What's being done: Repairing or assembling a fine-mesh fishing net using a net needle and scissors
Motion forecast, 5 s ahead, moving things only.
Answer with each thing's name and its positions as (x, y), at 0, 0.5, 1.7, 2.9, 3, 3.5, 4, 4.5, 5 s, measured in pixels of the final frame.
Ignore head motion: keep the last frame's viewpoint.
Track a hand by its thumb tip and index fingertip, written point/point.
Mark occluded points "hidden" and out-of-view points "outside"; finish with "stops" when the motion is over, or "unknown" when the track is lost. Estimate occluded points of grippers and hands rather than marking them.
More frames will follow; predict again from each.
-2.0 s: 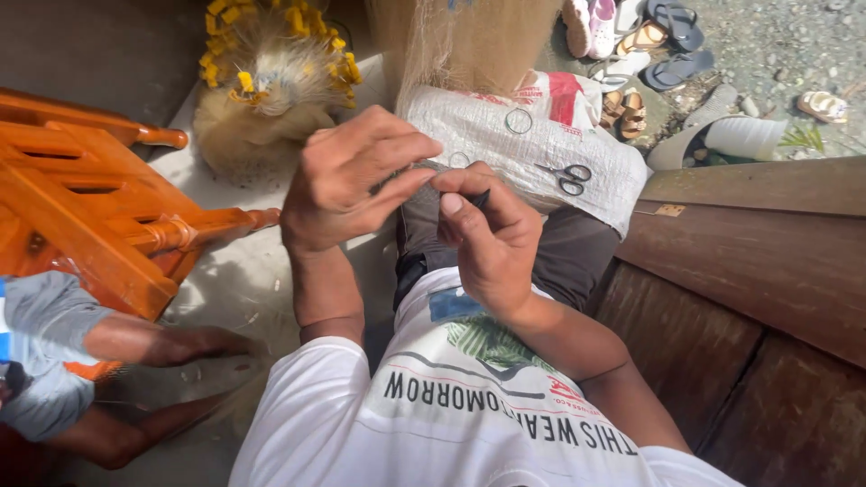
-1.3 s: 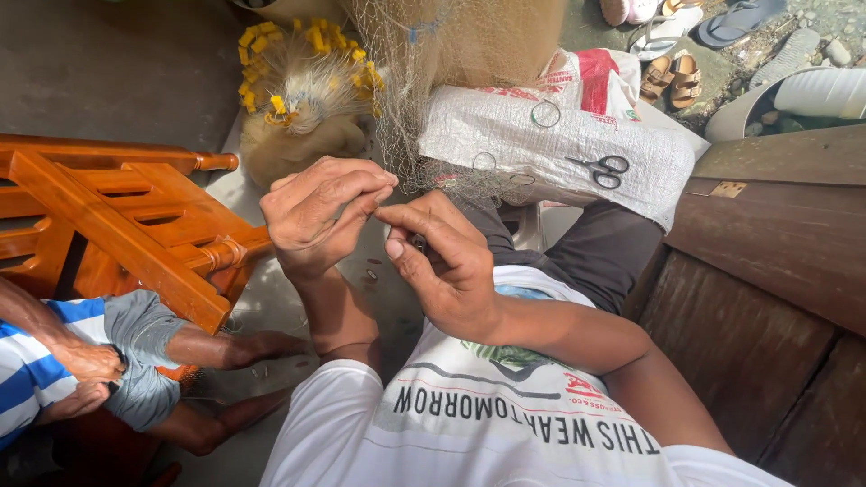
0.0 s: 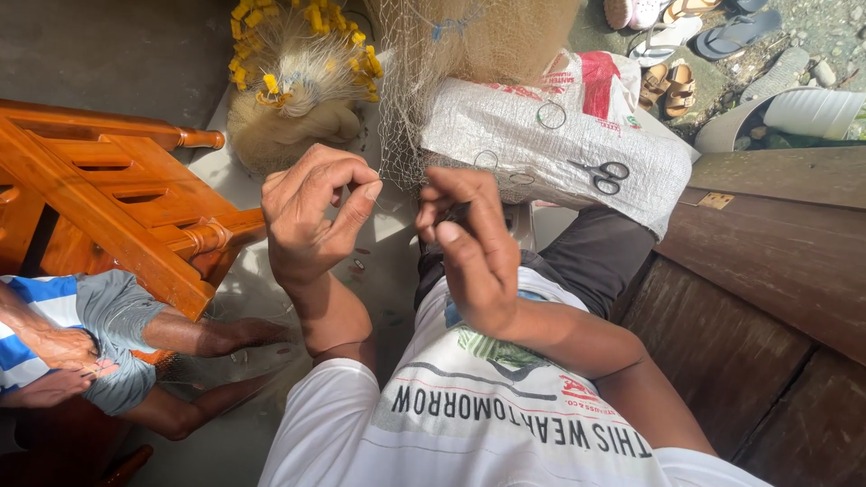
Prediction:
small black thread snips: (449, 214) hidden (366, 172) (469, 243) (453, 215) (390, 209) (388, 198) (406, 197) hidden
fine-mesh beige fishing net: (430, 84) (422, 86) (403, 95) (401, 126) (402, 127) (408, 131) (409, 125) (407, 122) (382, 118)
left hand: (376, 170)/(375, 175) (348, 156)/(349, 157) (363, 174)/(362, 177) (371, 195)/(366, 199) (372, 199)/(367, 203) (373, 198)/(371, 194) (369, 201)/(371, 197) (377, 205)/(376, 202) (380, 212)/(384, 198)
right hand: (445, 221)/(428, 168) (430, 234)/(407, 203) (374, 197)/(375, 145) (464, 297)/(467, 262) (439, 263)/(441, 241) (396, 223)/(382, 203) (395, 210)/(382, 190) (398, 203)/(402, 186) (384, 204)/(382, 183)

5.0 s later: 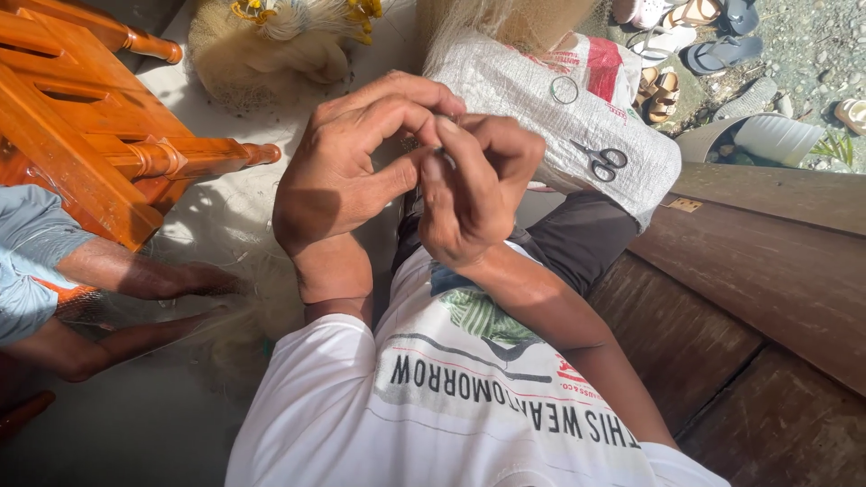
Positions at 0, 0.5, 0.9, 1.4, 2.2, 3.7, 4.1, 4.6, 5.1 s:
fine-mesh beige fishing net: (453, 47) (458, 66) (475, 66) (490, 52) (488, 51) (476, 52) (481, 54) (477, 49) (470, 55)
left hand: (422, 163)/(433, 147) (439, 169)/(433, 161) (435, 149)/(429, 146) (435, 147)/(433, 135) (435, 151)/(433, 143) (441, 149)/(438, 141) (441, 153)/(444, 144) (448, 154)/(451, 146) (452, 155)/(452, 150)
right hand: (429, 154)/(441, 127) (507, 285)/(511, 266) (534, 180)/(536, 155) (454, 144)/(468, 110) (465, 149)/(494, 110) (465, 156)/(476, 147) (464, 154)/(476, 136) (460, 153)/(475, 143) (462, 161)/(473, 153)

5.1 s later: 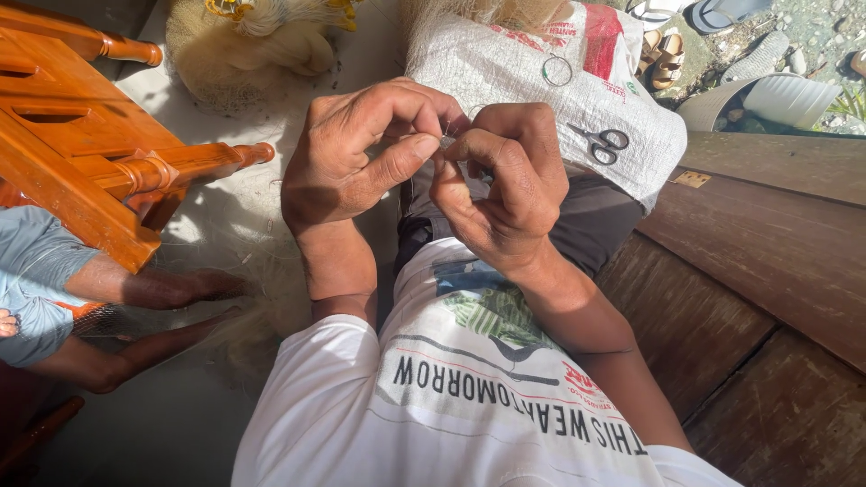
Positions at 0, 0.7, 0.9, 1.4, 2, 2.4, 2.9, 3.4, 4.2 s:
small black thread snips: (478, 170) hidden hidden hidden (508, 185) (513, 184) (606, 176) (618, 156) (602, 144)
fine-mesh beige fishing net: (440, 41) (448, 38) (455, 38) (460, 39) (459, 42) (461, 44) (500, 143) (507, 146) (503, 155)
left hand: (430, 152)/(430, 146) (437, 152)/(431, 140) (440, 154)/(434, 142) (438, 153)/(438, 138) (437, 154)/(434, 142) (446, 156)/(443, 138) (506, 132)/(549, 91) (513, 111)/(515, 106) (501, 107)/(511, 99)
right hand: (443, 155)/(452, 147) (457, 173)/(467, 155) (452, 167)/(471, 150) (454, 158)/(472, 135) (469, 154)/(485, 144) (470, 145)/(503, 121) (547, 145)/(588, 102) (562, 122)/(611, 85) (526, 120)/(526, 112)

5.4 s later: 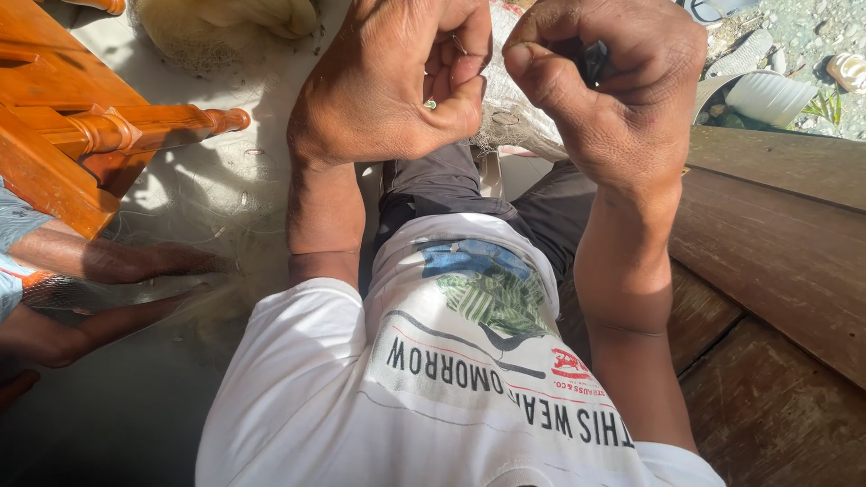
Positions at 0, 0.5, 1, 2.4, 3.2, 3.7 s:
small black thread snips: (593, 61) (597, 59) (555, 57) (599, 53) (578, 47) (586, 43)
left hand: (474, 84)/(470, 65) (458, 83)/(460, 67) (456, 78)/(453, 65) (480, 31)/(488, 21) (481, 36)/(487, 23) (485, 43)/(491, 22)
right hand: (513, 59)/(521, 62) (520, 79)/(521, 44) (513, 57)/(509, 59) (519, 42)/(531, 37) (517, 41)/(508, 30) (538, 44)/(519, 34)

